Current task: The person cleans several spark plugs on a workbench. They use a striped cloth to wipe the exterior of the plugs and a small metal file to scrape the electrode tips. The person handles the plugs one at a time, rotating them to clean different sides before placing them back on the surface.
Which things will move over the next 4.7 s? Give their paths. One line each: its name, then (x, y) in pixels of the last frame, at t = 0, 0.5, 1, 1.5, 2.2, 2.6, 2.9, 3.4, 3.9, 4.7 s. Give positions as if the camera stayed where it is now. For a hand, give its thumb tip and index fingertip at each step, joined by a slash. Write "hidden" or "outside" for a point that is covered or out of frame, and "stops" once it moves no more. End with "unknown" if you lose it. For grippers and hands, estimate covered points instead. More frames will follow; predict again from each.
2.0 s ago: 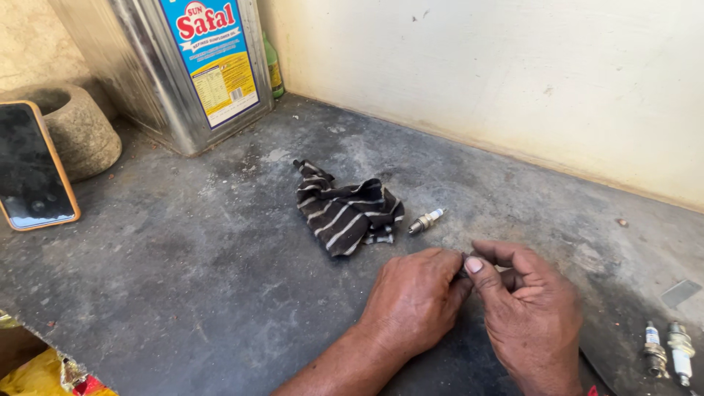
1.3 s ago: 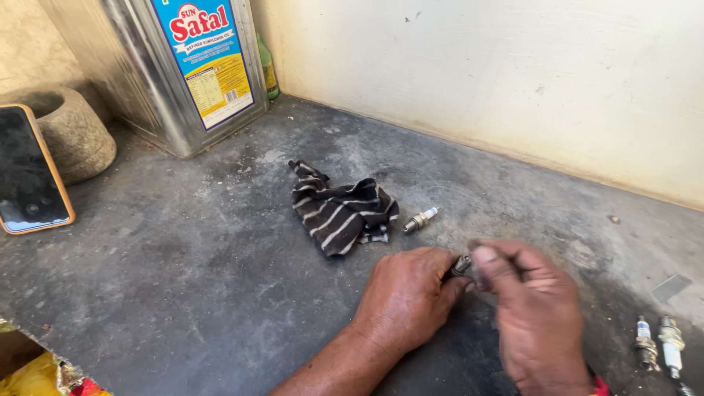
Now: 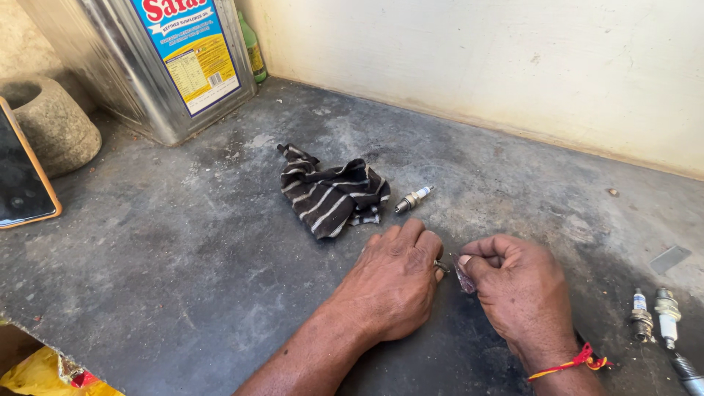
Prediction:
spark plug with white insulator: (440, 266) (442, 270) (438, 269) (437, 265) (436, 259) (433, 251) (437, 255) (441, 252) (455, 260) (443, 249)
small piece of reddish sandpaper: (465, 278) (451, 278) (452, 273) (464, 266) (482, 257) (460, 265) (455, 268) (483, 256) (469, 260) (472, 256)
left hand: (443, 276)/(434, 261) (436, 274)/(433, 263) (434, 275)/(433, 261) (434, 277)/(434, 259) (439, 270)/(436, 253) (435, 260)/(433, 247) (436, 261)/(432, 252) (440, 256)/(436, 242) (450, 270)/(450, 251) (444, 258)/(439, 245)
right hand: (463, 256)/(460, 259) (452, 259)/(456, 257) (452, 257)/(461, 256) (455, 257)/(459, 253) (484, 246)/(482, 232) (459, 251)/(455, 242) (456, 254)/(450, 245) (486, 238)/(482, 232) (466, 237)/(462, 233) (477, 236)/(476, 230)

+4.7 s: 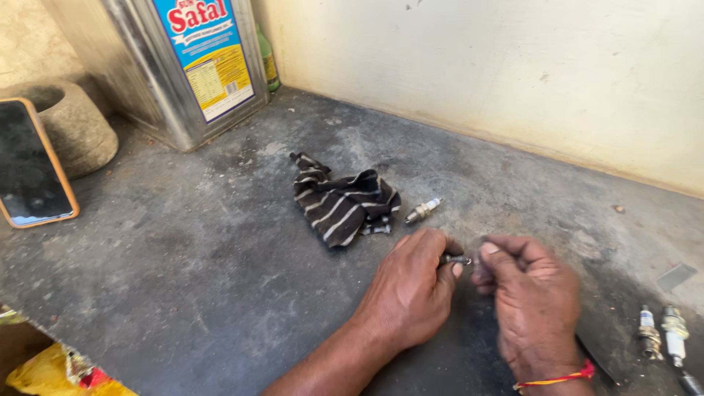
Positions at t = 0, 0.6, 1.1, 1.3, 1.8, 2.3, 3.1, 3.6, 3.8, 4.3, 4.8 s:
spark plug with white insulator: (456, 260) (456, 257) (452, 255) (448, 258) (451, 264) (445, 261) (444, 263) (425, 247) (444, 255) (447, 259) (452, 254)
small piece of reddish sandpaper: (482, 267) (470, 265) (469, 271) (485, 278) (465, 272) (465, 268) (474, 262) (440, 283) (475, 268) (455, 264) (466, 248)
left hand: (457, 268)/(452, 255) (450, 243)/(430, 271) (443, 234)/(439, 256) (436, 229)/(429, 248) (445, 244)/(434, 263) (444, 242)/(427, 262) (443, 240)/(426, 264) (428, 227)/(425, 251) (435, 237)/(421, 258) (442, 241)/(427, 262) (448, 236)/(431, 260)
right hand: (487, 248)/(486, 241) (476, 250)/(471, 238) (468, 258)/(466, 253) (484, 264)/(483, 257) (464, 253)/(461, 248) (471, 253)/(467, 245) (479, 253)/(478, 247) (447, 281)/(443, 275) (482, 256)/(482, 251) (464, 258)/(459, 249) (478, 245)/(480, 238)

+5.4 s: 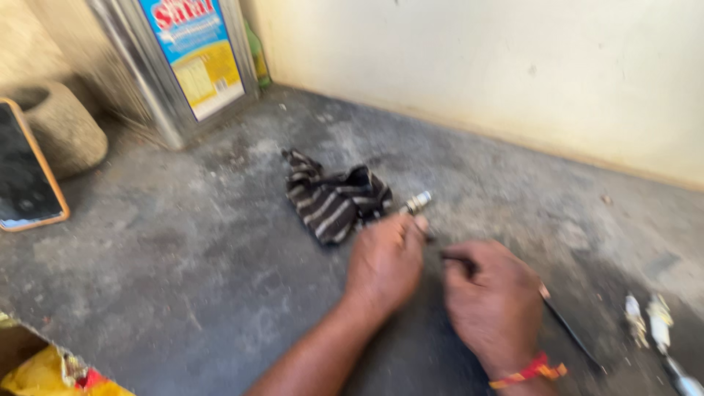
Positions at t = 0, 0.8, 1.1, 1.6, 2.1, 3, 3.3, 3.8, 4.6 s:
spark plug with white insulator: (428, 236) (441, 244) (444, 251) (458, 252) (456, 254) (454, 259) (471, 267) (458, 285) (453, 285)
small piece of reddish sandpaper: (447, 261) (462, 254) (450, 257) (480, 243) (475, 250) (466, 261) (481, 254) (485, 257) (467, 298)
left hand: (422, 214)/(414, 234) (433, 231)/(434, 246) (439, 237)/(435, 243) (451, 253)/(451, 247) (450, 249)/(446, 246) (446, 259)/(447, 248) (459, 272)/(457, 260) (454, 291)/(456, 278) (449, 288)/(446, 277)
right hand: (456, 255)/(453, 245) (474, 241)/(467, 229) (450, 239)/(442, 229) (490, 230)/(479, 229) (466, 239)/(462, 237) (468, 240)/(467, 241) (484, 228)/(484, 230) (487, 246)/(485, 234) (474, 280)/(475, 271)

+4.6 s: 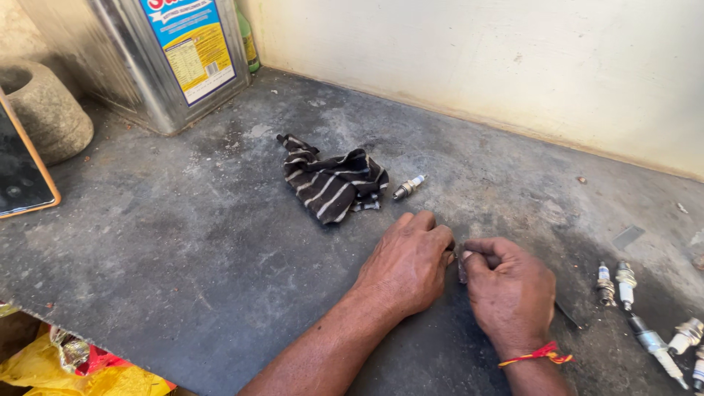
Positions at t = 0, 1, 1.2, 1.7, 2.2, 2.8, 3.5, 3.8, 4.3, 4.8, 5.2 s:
small piece of reddish sandpaper: (462, 267) (461, 263) (462, 265) (464, 270) (465, 281) (493, 248) (472, 261) (461, 266) (462, 261) (466, 258) (464, 281)
right hand: (469, 251)/(469, 243) (466, 248)/(468, 242) (463, 244)/(465, 240) (464, 256)/(466, 250) (465, 266)/(464, 263) (500, 233)/(500, 225) (477, 248)/(473, 242) (468, 248)/(464, 241) (466, 241)/(462, 231) (475, 244)/(471, 237) (475, 276)/(468, 268)

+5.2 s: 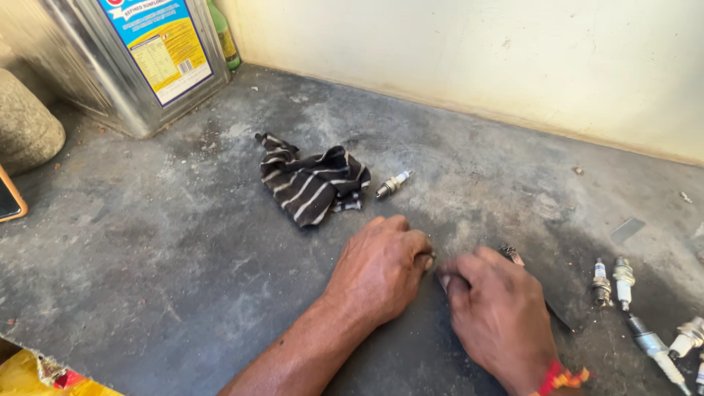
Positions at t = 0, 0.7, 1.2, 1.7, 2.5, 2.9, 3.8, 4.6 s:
spark plug with white insulator: (428, 259) (434, 243) (463, 238) (465, 232) (503, 272) (623, 245) hidden outside
dark striped cloth: (313, 181) (313, 181) (313, 181) (374, 195) (470, 313) (469, 284) (462, 287) (514, 166)
small piece of reddish sandpaper: (443, 282) (604, 256) stops
left hand: (427, 257)/(424, 250) (433, 252)/(434, 238) (432, 189)/(421, 183) (373, 166)/(384, 173) (489, 268)/(484, 269) (450, 244)/(479, 250) (453, 383)/(488, 327) (541, 207)/(550, 174)
right hand: (452, 277)/(445, 268) (506, 246)/(516, 224) (456, 248)/(464, 227) (455, 246)/(465, 224) (511, 272)/(500, 289) (650, 238)/(618, 238) outside outside

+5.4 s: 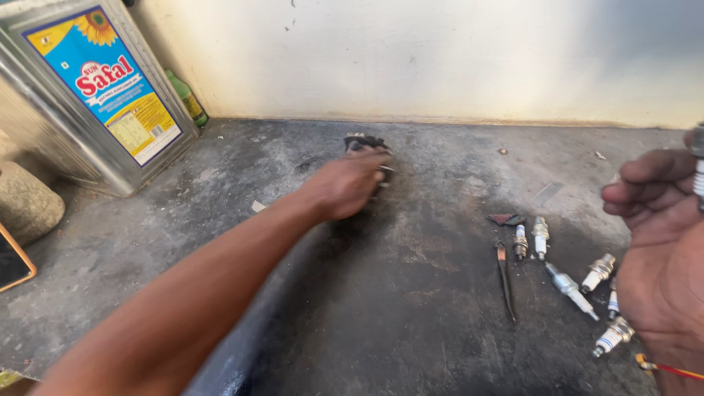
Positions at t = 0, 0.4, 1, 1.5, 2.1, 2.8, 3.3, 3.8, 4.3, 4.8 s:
spark plug with white insulator: (699, 172) (562, 218) (431, 262) (411, 269) (434, 270) (450, 241) (447, 243) (429, 255) (442, 250) (415, 294)
dark striped cloth: (368, 157) (264, 201) (397, 276) (401, 262) (403, 272) (404, 273) (406, 279) (395, 286) (406, 283) (384, 280)
left hand: (383, 177)/(393, 156) (276, 218)/(280, 209) (389, 245)/(412, 231) (395, 233)/(390, 251) (393, 228)/(395, 247) (388, 226)/(408, 238) (410, 248)/(407, 258) (389, 235)/(392, 261) (394, 234)/(395, 256) (390, 248)/(405, 243)
right hand: outside/(664, 173) (523, 192)/(522, 196) (406, 259)/(401, 263) (415, 267)/(412, 262) (434, 249)/(427, 242) (472, 233)/(459, 220) (468, 238)/(458, 235) (426, 259)/(437, 264) (453, 243)/(451, 256) (400, 268)/(405, 252)

